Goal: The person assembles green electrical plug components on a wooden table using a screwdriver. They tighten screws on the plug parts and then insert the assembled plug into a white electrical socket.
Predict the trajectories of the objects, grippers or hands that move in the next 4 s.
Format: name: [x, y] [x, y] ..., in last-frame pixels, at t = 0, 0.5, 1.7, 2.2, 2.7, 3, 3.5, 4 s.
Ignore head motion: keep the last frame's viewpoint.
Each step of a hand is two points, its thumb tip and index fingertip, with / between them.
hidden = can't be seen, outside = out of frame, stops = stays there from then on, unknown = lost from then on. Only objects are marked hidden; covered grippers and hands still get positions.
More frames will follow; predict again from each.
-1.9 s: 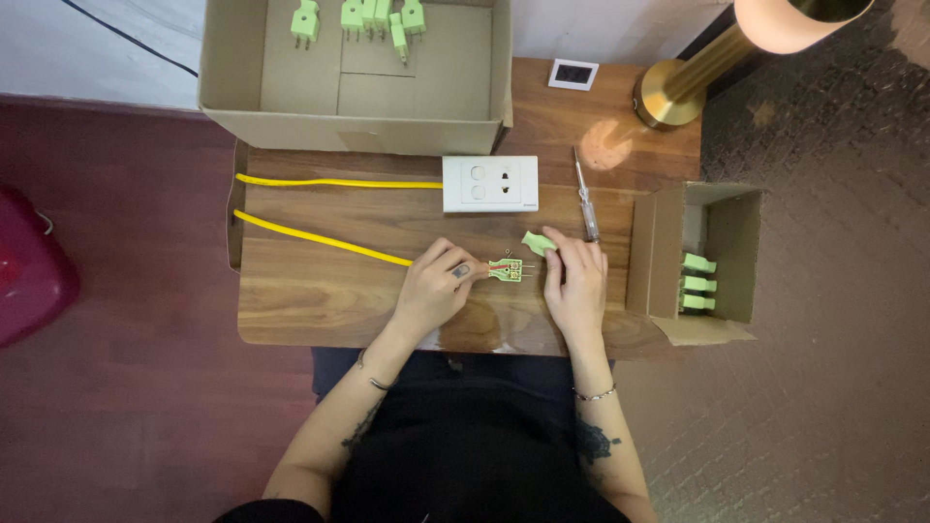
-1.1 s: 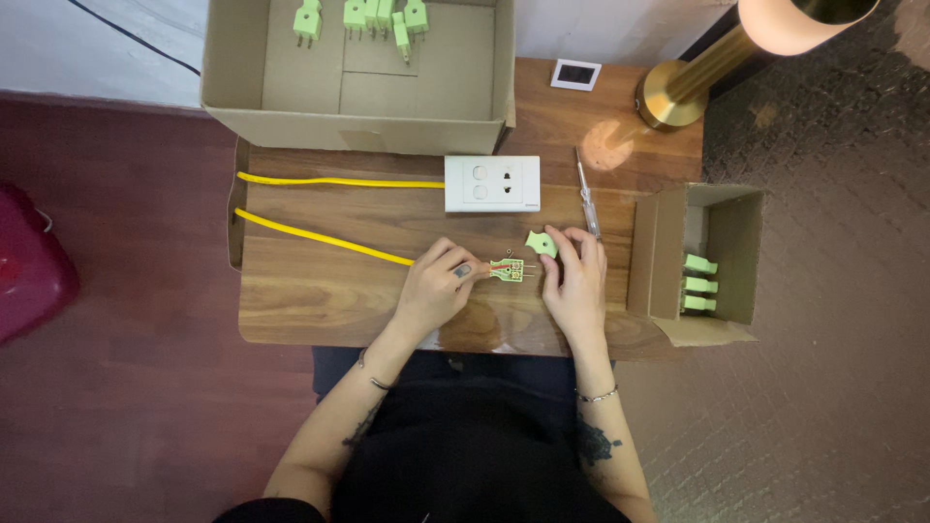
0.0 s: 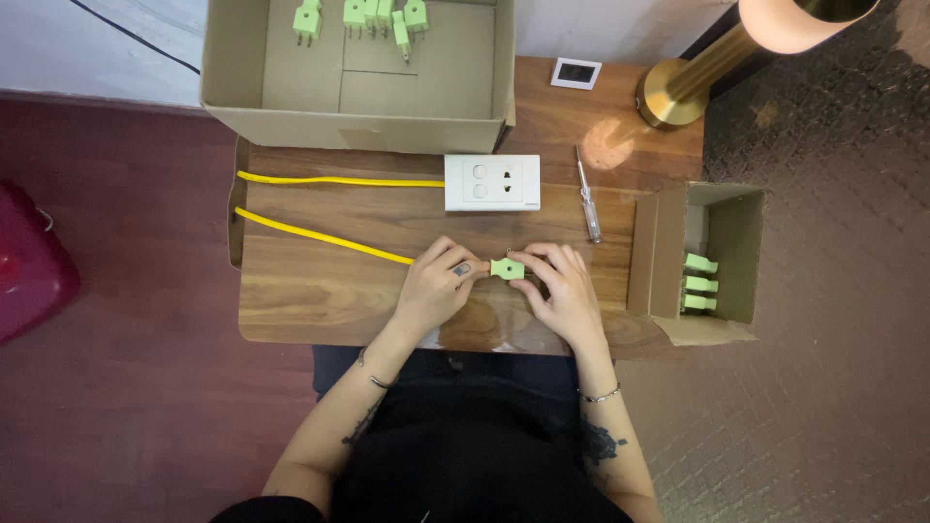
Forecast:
left hand: [488, 265]/[483, 272] [487, 269]/[484, 270] [504, 273]/[502, 275] [505, 281]/[502, 278] [489, 262]/[492, 261] [485, 256]/[484, 253] stops
right hand: [510, 283]/[510, 256] [508, 283]/[511, 259] [520, 284]/[521, 279] [516, 283]/[516, 260] stops

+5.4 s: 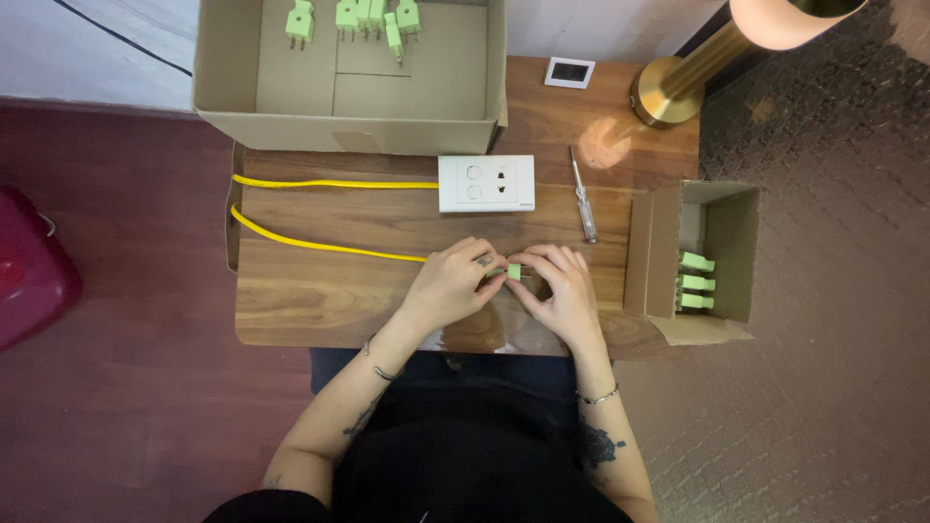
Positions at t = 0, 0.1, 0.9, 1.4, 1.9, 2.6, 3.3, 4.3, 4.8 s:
green plug on yellow cable: [511, 272] [511, 272] [504, 276] [507, 272] [505, 237] [507, 239] [509, 247] [505, 232] [504, 233]
clear-handled screwdriver: [581, 195] [581, 195] [581, 195] [581, 195] [581, 195] [581, 195] [581, 195] [579, 200] [578, 248]
left hand: [501, 281]/[499, 271] [499, 283]/[497, 272] [491, 286]/[501, 279] [493, 283]/[499, 269] [501, 253]/[500, 241] [506, 254]/[504, 242] [510, 263]/[513, 246] [499, 248]/[500, 237] [500, 247]/[500, 236]
right hand: [509, 283]/[511, 262] [509, 282]/[510, 261] [508, 290]/[510, 271] [522, 276]/[521, 251] [518, 258]/[514, 254] [522, 249]/[521, 249] [514, 251]/[525, 250] [576, 223]/[593, 227] [580, 264]/[593, 258]

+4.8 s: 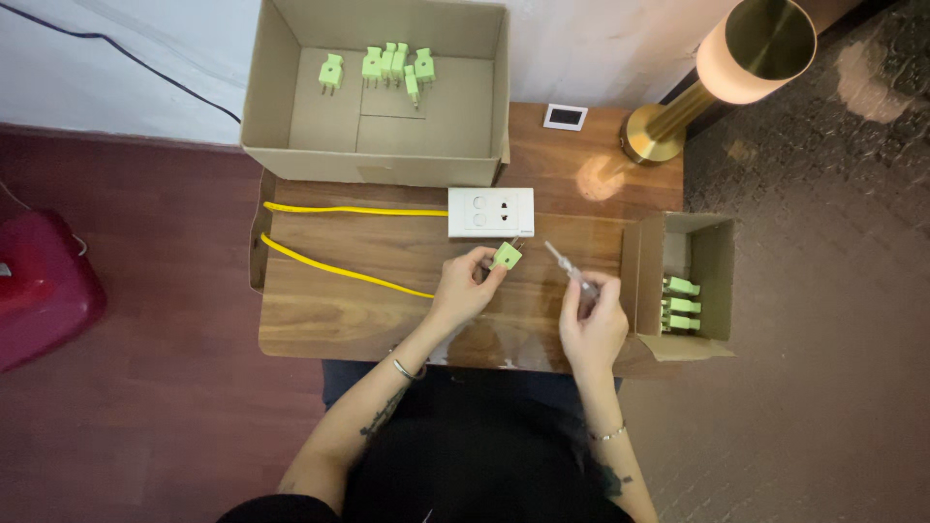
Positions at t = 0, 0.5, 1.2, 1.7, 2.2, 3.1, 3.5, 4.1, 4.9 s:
clear-handled screwdriver: [571, 270] [545, 290] [546, 283] [546, 278] stops
right hand: [574, 285]/[585, 280] [554, 305]/[559, 296] [557, 295]/[562, 290] [554, 289]/[559, 275] [554, 284]/[560, 270] [554, 294]/[557, 273] [557, 286]/[562, 266] [551, 288]/[558, 273] [548, 285]/[568, 253]

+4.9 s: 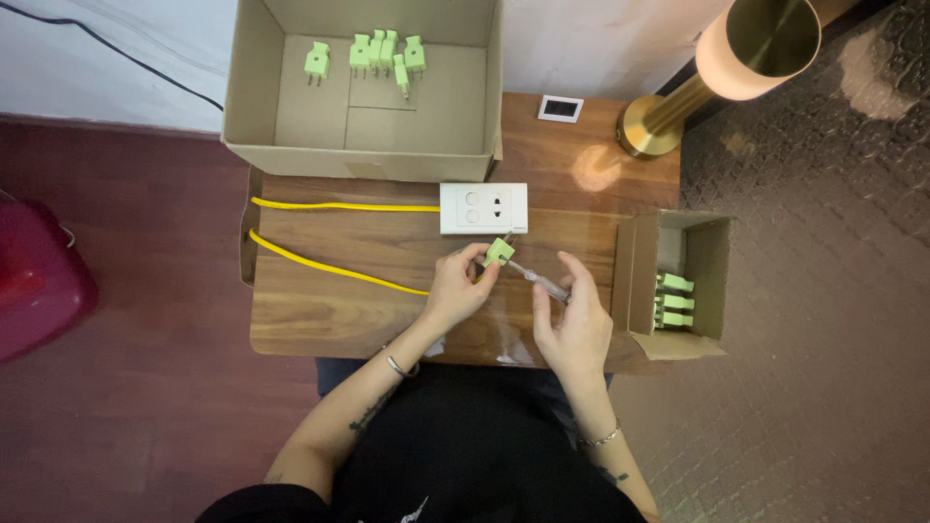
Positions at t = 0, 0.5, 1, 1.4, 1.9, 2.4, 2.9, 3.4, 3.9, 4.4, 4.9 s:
right hand: [539, 288]/[560, 256] [546, 287]/[553, 271] [540, 290]/[549, 287] [541, 298]/[545, 280] [544, 284]/[556, 290] [540, 293]/[544, 286] [537, 284]/[552, 292] [534, 292]/[537, 288] stops

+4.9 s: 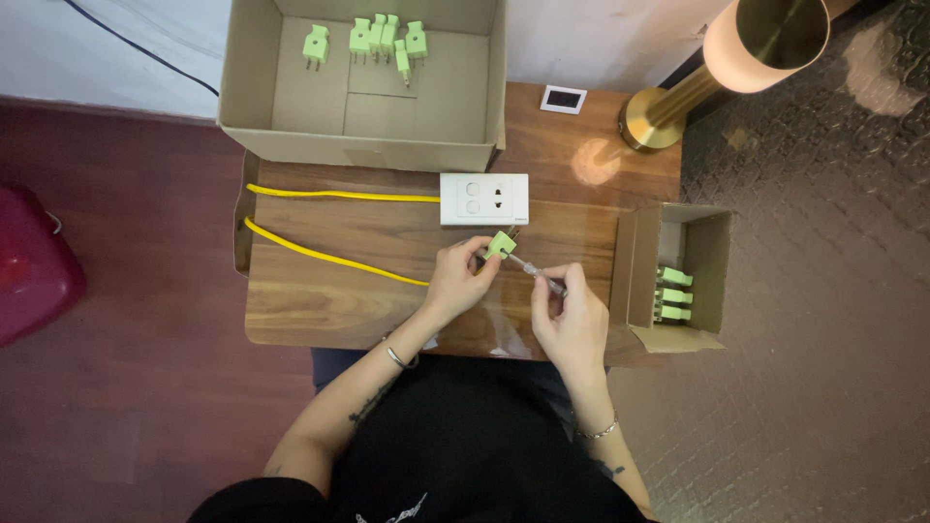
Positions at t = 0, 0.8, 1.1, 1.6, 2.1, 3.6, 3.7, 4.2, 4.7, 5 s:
clear-handled screwdriver: [535, 273] [535, 270] [538, 270] [538, 273] [536, 271] [536, 273] [537, 274] [576, 240] [562, 228] [560, 229]
right hand: [541, 284]/[545, 279] [537, 270]/[552, 280] [538, 275]/[552, 272] [542, 284]/[548, 277] [539, 274]/[552, 280] [537, 281]/[548, 282] [540, 280]/[548, 281] [573, 260]/[584, 258] [554, 250]/[568, 246] [554, 252]/[565, 240]

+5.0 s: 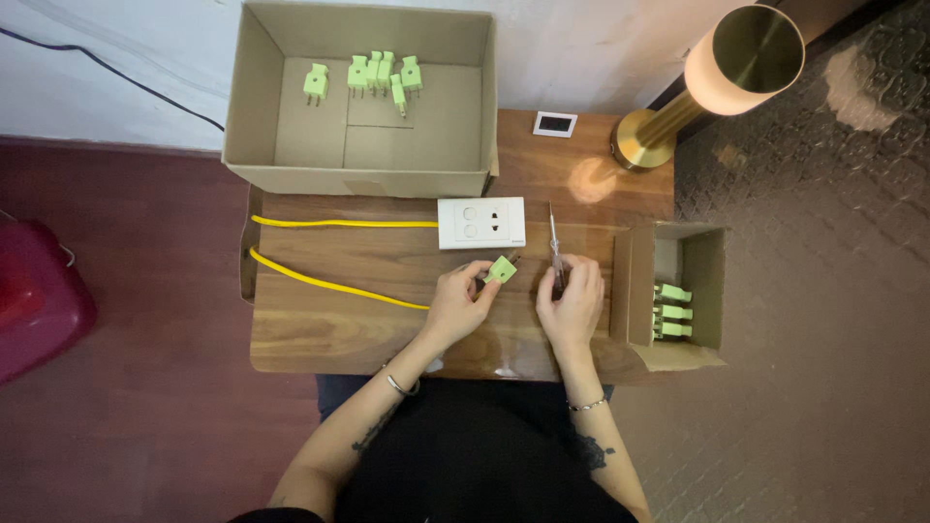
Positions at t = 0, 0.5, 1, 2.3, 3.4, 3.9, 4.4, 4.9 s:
green plug on yellow cable: [501, 270] [504, 279] [503, 277] [501, 218] stops
left hand: [495, 284]/[496, 270] [500, 294]/[498, 283] [500, 293]/[496, 277] [472, 240]/[454, 217] [472, 241]/[468, 213] stops
right hand: [552, 272]/[562, 260] [511, 292]/[500, 278] [511, 278]/[498, 262] [489, 226]/[498, 207] stops

